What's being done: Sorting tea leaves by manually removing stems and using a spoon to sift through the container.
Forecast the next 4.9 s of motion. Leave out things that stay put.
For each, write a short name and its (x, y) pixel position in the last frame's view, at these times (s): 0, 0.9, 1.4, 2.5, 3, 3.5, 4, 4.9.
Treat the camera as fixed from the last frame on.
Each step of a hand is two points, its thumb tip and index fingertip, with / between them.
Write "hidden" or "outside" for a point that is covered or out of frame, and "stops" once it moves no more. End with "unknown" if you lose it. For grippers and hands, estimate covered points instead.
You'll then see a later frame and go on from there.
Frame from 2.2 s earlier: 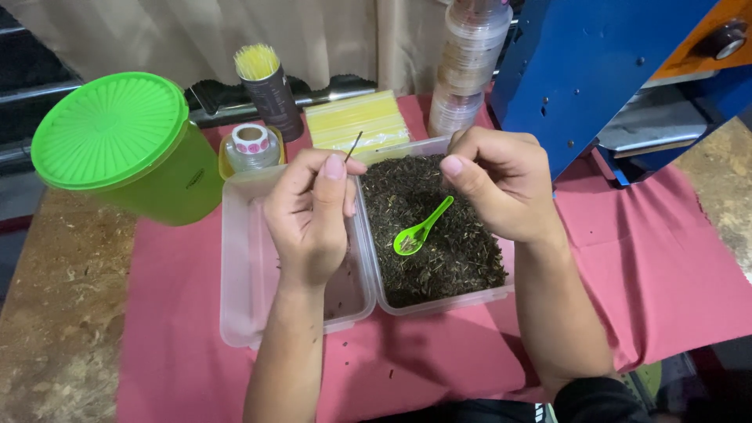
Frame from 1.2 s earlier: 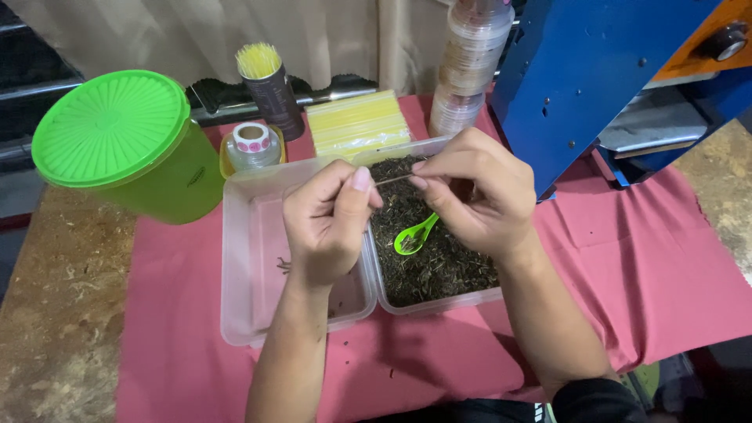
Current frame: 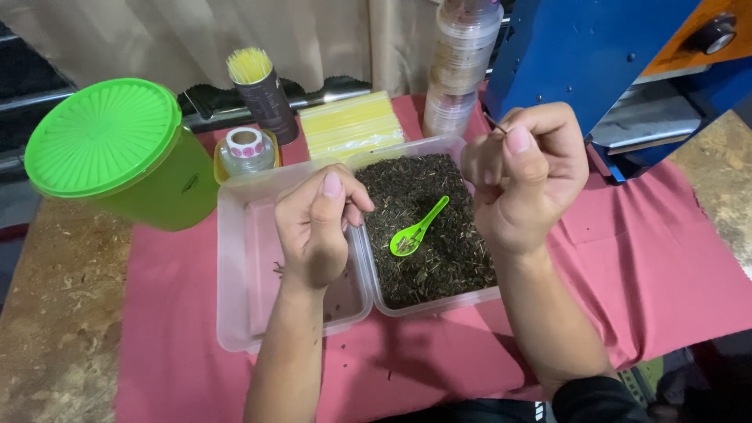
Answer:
green plastic spoon: (417, 229) (417, 229) (417, 229) (420, 220) (422, 201) (422, 198) (391, 195) (310, 222)
dark brown tea stem: (495, 123) (437, 184) hidden hidden hidden hidden hidden hidden
small bunch of tea stems: (405, 244) (405, 244) (405, 244) (412, 234) (412, 213) (411, 210) (377, 206) (299, 240)
left hand: (333, 178)/(368, 213) (370, 182)/(379, 178) (374, 180)/(384, 182) (371, 184)/(382, 187) (374, 185)/(386, 192) (377, 186)/(387, 192) (301, 167)/(318, 177) (266, 166)/(285, 178)
right hand: (517, 131)/(511, 143) (459, 180)/(463, 181) (456, 196)/(464, 192) (443, 192)/(434, 196) (455, 172)/(447, 175) (455, 168)/(449, 174) (429, 168)/(420, 171) (326, 227)/(335, 227)

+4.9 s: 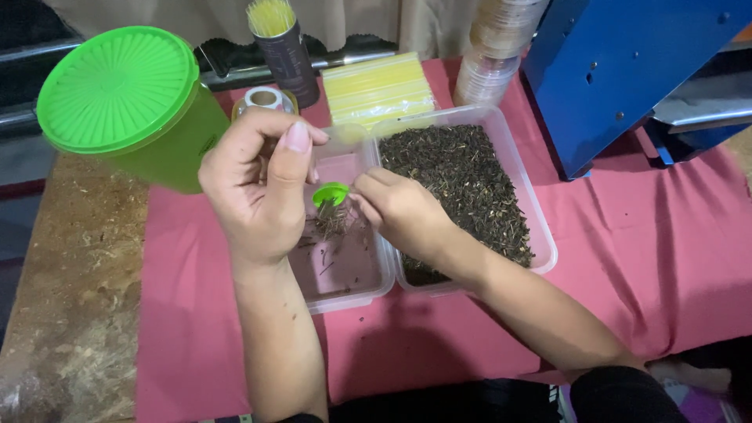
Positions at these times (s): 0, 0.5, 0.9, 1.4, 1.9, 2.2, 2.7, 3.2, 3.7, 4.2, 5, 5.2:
green plastic spoon: (341, 193) (349, 174) (409, 148) (452, 193) (445, 202) stops
left hand: (299, 127)/(319, 142) (307, 130)/(325, 147) (315, 131)/(331, 147) (337, 131)/(350, 147) (341, 133)/(353, 147) (349, 134)/(360, 151) (339, 130)/(351, 150) (363, 133)/(369, 150) (401, 141)/(393, 158) (417, 141)/(409, 157) (397, 148)/(388, 149) (394, 148)/(387, 151)
right hand: (351, 198)/(359, 199) (366, 177)/(376, 179) (435, 128)/(438, 132) (467, 159)/(470, 168) (471, 168)/(465, 177) (467, 182)/(471, 183) (477, 151)/(488, 162) (497, 122)/(499, 132) (488, 121)/(488, 119) (469, 123)/(470, 125) (410, 145)/(407, 141) (404, 153)/(402, 149)

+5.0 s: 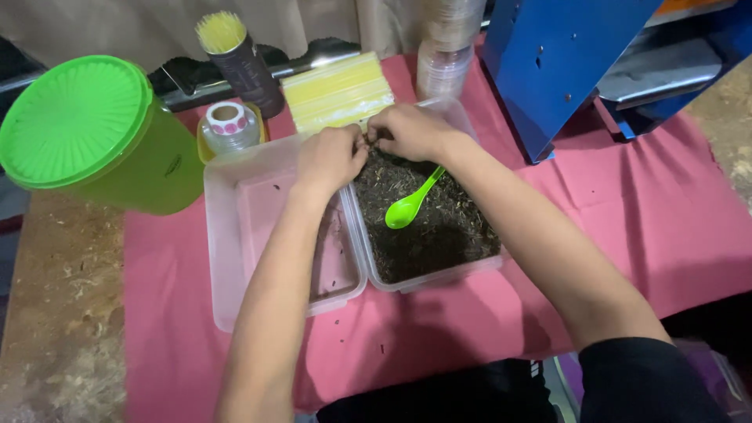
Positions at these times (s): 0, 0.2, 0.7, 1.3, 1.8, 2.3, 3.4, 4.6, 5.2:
light brown tea stem: hidden hidden hidden hidden hidden (362, 120) (378, 144) (381, 147) (363, 158)
left hand: (363, 148)/(355, 150) (361, 149)/(355, 152) (359, 151)/(356, 154) (358, 156)/(358, 157) (358, 151)/(357, 139) (356, 127)/(358, 124) (364, 151)/(367, 150) (329, 151)/(332, 151) (347, 166)/(351, 155)
right hand: (377, 144)/(374, 140) (372, 153)/(370, 149) (378, 155)/(379, 153) (382, 143)/(383, 141) (376, 135)/(380, 130) (375, 122)/(377, 115) (378, 147)/(379, 137) (399, 140)/(406, 137) (385, 149)/(390, 155)

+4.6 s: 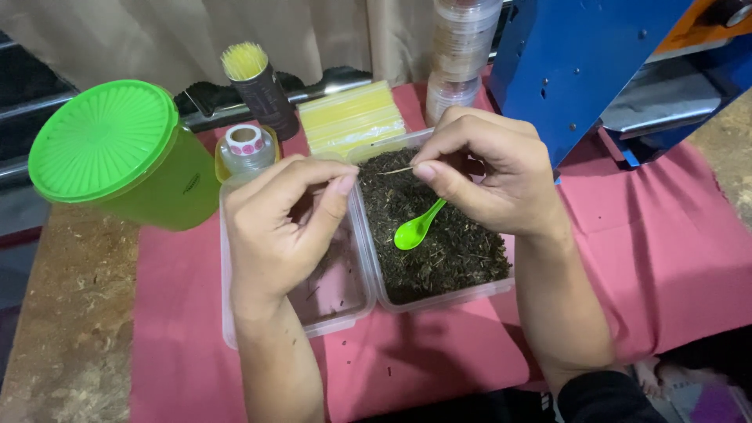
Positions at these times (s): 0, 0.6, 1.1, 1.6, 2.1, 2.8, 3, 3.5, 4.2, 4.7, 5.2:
light brown tea stem: (396, 172) (379, 182) (367, 178) (374, 182) (372, 194) (373, 186) (377, 187) (384, 185) stops
left hand: (347, 175)/(350, 174) (364, 189)/(368, 179) (347, 182)/(350, 182) (350, 186)/(353, 195) (347, 181)/(351, 210) (347, 181)/(354, 207) (354, 182)/(359, 208) (367, 186)/(365, 201) (369, 186)/(370, 197) (364, 186)/(363, 204) (370, 187)/(368, 206)
right hand: (414, 165)/(420, 163) (401, 174)/(405, 180) (463, 132)/(463, 146) (512, 101)/(505, 124) (507, 101)/(504, 126) (442, 160)/(440, 162) (397, 189)/(400, 173) (397, 184)/(402, 175) (406, 173)/(411, 176) (403, 181)/(411, 190) (406, 175)/(419, 184)

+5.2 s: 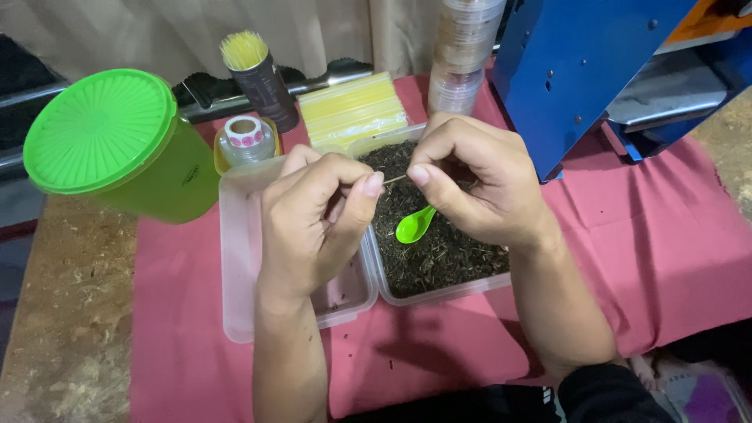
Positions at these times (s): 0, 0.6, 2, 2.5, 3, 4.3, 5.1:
light brown tea stem: (395, 179) (440, 174) hidden hidden hidden hidden hidden
left hand: (375, 178)/(372, 197) (354, 168)/(364, 170) (351, 163)/(354, 169) (352, 162)/(355, 172) (349, 162)/(353, 172) (422, 216)/(414, 216) (424, 244)/(426, 235)
right hand: (412, 166)/(424, 175) (454, 165)/(447, 170) (464, 170)/(464, 176) (457, 165)/(460, 174) (409, 218)/(413, 229) (485, 181)/(479, 182) (452, 244)/(455, 234)

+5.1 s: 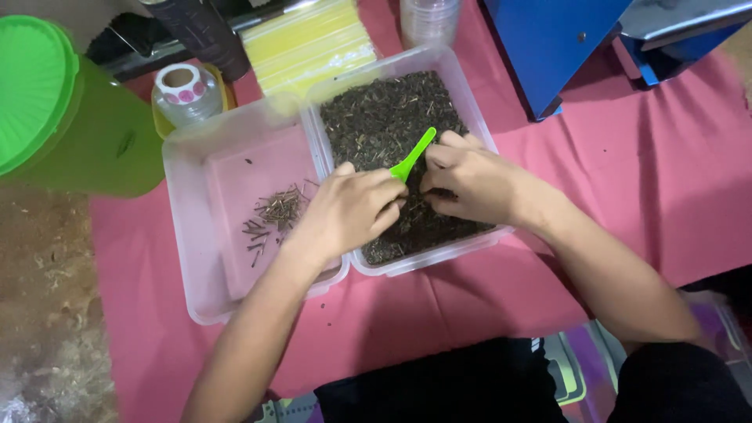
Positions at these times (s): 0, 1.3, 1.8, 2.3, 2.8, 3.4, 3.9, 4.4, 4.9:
left hand: (399, 206)/(401, 195) (405, 216)/(398, 214) (404, 219)/(397, 217) (406, 218)/(401, 214) (404, 219)/(398, 213) (391, 209)/(396, 197) (385, 205)/(393, 190) (404, 191)/(401, 189) (407, 185)/(405, 187)
right hand: (432, 202)/(435, 191) (434, 209)/(437, 197) (439, 206)/(437, 195) (435, 210)/(436, 200) (432, 206)/(435, 195) (429, 201)/(427, 192) (428, 199)/(424, 199) (410, 204)/(411, 194) (413, 200)/(415, 194)

